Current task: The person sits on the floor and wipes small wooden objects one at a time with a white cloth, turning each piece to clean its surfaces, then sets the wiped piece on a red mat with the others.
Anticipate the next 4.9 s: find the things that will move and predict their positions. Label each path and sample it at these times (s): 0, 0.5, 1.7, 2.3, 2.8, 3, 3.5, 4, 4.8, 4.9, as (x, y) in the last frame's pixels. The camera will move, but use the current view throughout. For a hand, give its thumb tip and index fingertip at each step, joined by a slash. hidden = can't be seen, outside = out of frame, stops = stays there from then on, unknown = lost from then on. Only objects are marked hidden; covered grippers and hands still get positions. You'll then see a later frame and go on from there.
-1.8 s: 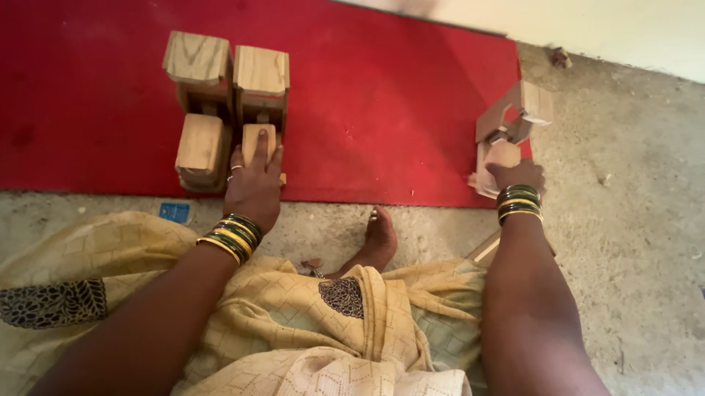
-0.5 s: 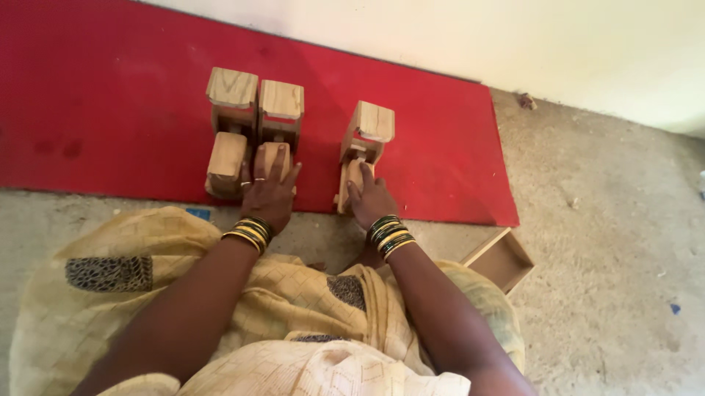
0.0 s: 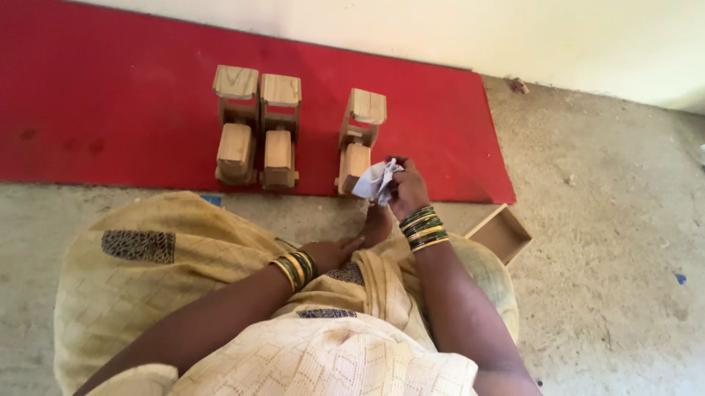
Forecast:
white cloth: (377, 181) (381, 191) (356, 191) (365, 193) (386, 191) (363, 185) (342, 172) (349, 185) (346, 202) (349, 204)
left hand: (352, 261)/(375, 235) (342, 263)/(326, 256) (305, 305)/(292, 303) (311, 297)/(297, 298) (327, 296)/(315, 300) (322, 284)/(310, 291) (335, 182)/(335, 170) (342, 204)/(346, 187) (332, 215)/(345, 198) (331, 215)/(344, 198)
right hand: (390, 173)/(385, 154) (394, 181)/(392, 159) (375, 174)/(372, 161) (392, 187)/(381, 176) (402, 183)/(396, 184) (387, 183)/(382, 172) (362, 172)/(363, 155) (369, 173)/(367, 176) (369, 182)/(361, 187) (373, 181)/(363, 191)

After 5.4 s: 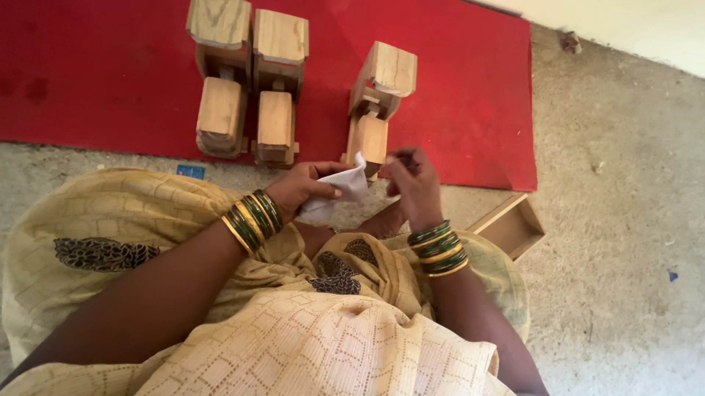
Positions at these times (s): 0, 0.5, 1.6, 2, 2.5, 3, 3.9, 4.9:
white cloth: (344, 184) (347, 182) (345, 176) (349, 185) (360, 179) (351, 172) (342, 180) (390, 140)
left hand: (339, 195)/(355, 169) (340, 202)/(357, 169) (337, 176)/(344, 153) (344, 183)/(355, 164) (348, 176)/(353, 180) (337, 168)/(341, 162) (340, 173)/(340, 168) (334, 157)/(339, 156)
right hand: (390, 161)/(392, 158) (363, 187)/(374, 142) (372, 169)/(370, 166) (358, 181)/(352, 172) (373, 169)/(358, 176) (366, 175)/(357, 173) (349, 186)/(348, 174) (384, 134)/(380, 129)

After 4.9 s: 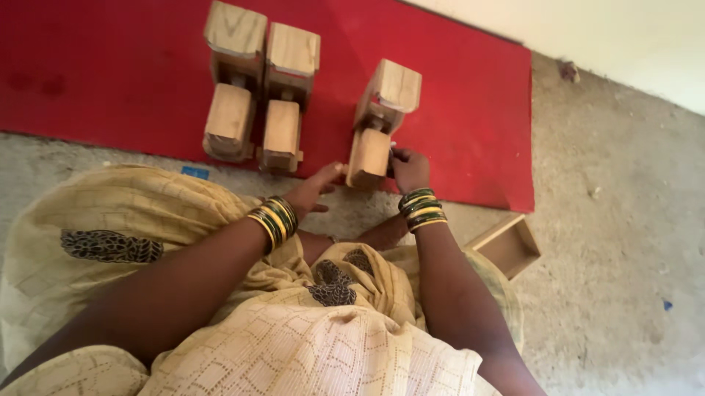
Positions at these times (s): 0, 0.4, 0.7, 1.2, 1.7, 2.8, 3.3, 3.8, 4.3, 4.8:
white cloth: (392, 154) (387, 159) (370, 171) (341, 190) (350, 192) (358, 135) (376, 127) stops
left hand: (337, 167)/(341, 167) (332, 153)/(334, 157) (332, 151)/(335, 158) (340, 153)/(356, 169) (334, 152)/(344, 165) (352, 127)/(363, 124) (366, 141)/(374, 122) (380, 141)/(385, 124) (384, 145)/(381, 125) (384, 144)/(370, 117)
right hand: (387, 147)/(383, 143) (375, 160)/(375, 142) (375, 171)/(372, 162) (344, 202)/(342, 188) (362, 196)/(363, 191) (365, 174)/(374, 140) (362, 176)/(375, 139) (355, 181)/(361, 165) (355, 178)/(362, 163) (356, 182)/(364, 158)

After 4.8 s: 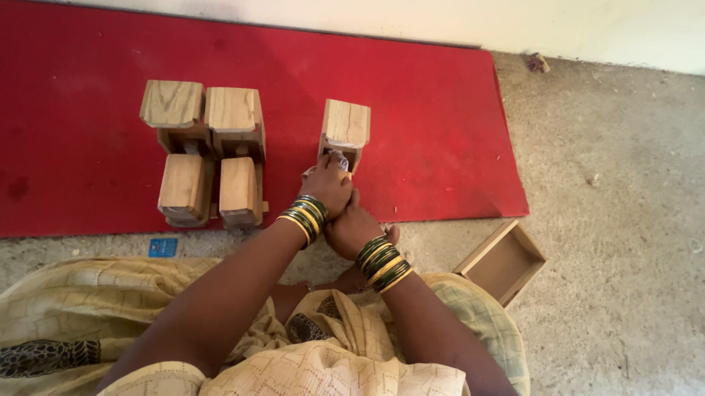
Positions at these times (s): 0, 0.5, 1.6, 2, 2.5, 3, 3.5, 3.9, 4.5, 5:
white cloth: (340, 162) (337, 157) (345, 167) (348, 171) (349, 172) (351, 174) (351, 171) (341, 165) (330, 168) (328, 169)
left hand: (350, 177)/(334, 152) (350, 187)/(345, 169) (346, 183)/(336, 150) (350, 176)/(355, 162) (355, 184)/(347, 172) (349, 178)/(352, 166) (353, 179)/(358, 165) (340, 214)/(322, 177) (341, 231)/(337, 189) (333, 234)/(336, 189)
right hand: (329, 222)/(334, 195) (326, 225)/(332, 202) (323, 213)/(337, 185) (323, 213)/(339, 190) (323, 223)/(328, 219) (320, 215)/(330, 205) (321, 215)/(331, 199) (361, 189)/(354, 168) (355, 196)/(355, 161) (354, 196)/(354, 155)

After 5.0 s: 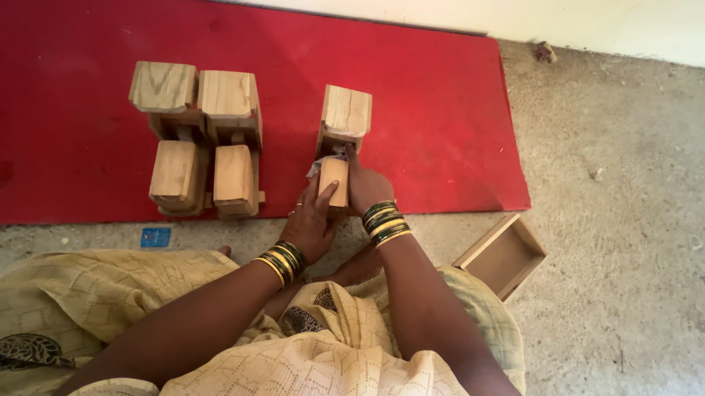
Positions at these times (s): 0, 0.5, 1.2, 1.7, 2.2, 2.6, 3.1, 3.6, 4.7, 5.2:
white cloth: (327, 158) (317, 167) (324, 153) (326, 153) (326, 153) (327, 152) (329, 150) hidden (298, 172) (344, 185)
left hand: (331, 226)/(335, 179) (330, 227)/(336, 180) (330, 227)/(335, 181) (329, 226)/(331, 178) (330, 226)/(331, 182) (330, 227)/(336, 181) (330, 192)/(327, 152) (346, 171)/(337, 149) (321, 220)/(315, 180) (313, 215)/(315, 177)
right hand: (353, 186)/(354, 144) (349, 175)/(350, 163) (337, 158)/(337, 146) (332, 158)/(341, 146) (332, 156)/(348, 156) (335, 152)/(345, 154) (337, 154)/(352, 159) (336, 155)/(338, 175) (334, 167)/(321, 169) (337, 195)/(336, 189)

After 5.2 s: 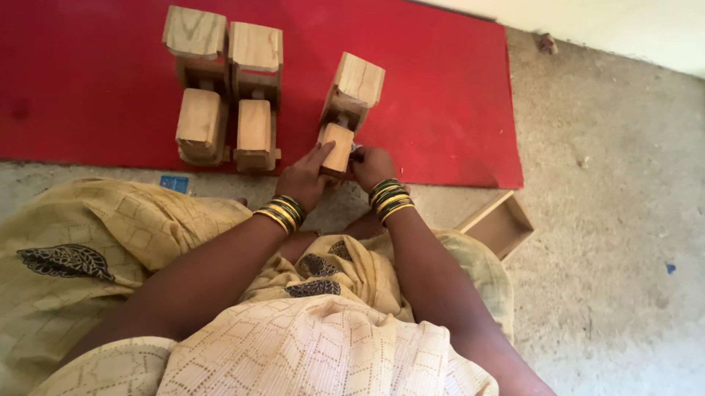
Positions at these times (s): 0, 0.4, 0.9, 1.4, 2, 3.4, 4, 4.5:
white cloth: (356, 150) (326, 214) (302, 147) (309, 155) (347, 165) (351, 118) (361, 63) (389, 72)
left hand: (326, 175)/(331, 138) (329, 177)/(319, 136) (311, 152)/(309, 135) (313, 155)/(306, 157) (317, 173)/(316, 166) (331, 186)/(320, 150) stops
right hand: (349, 159)/(348, 153) (332, 208)/(328, 202) (332, 177)/(343, 139) (333, 172)/(336, 143) (347, 164)/(343, 157) (371, 125)/(365, 121) (355, 97)/(361, 71) (382, 84)/(358, 104)

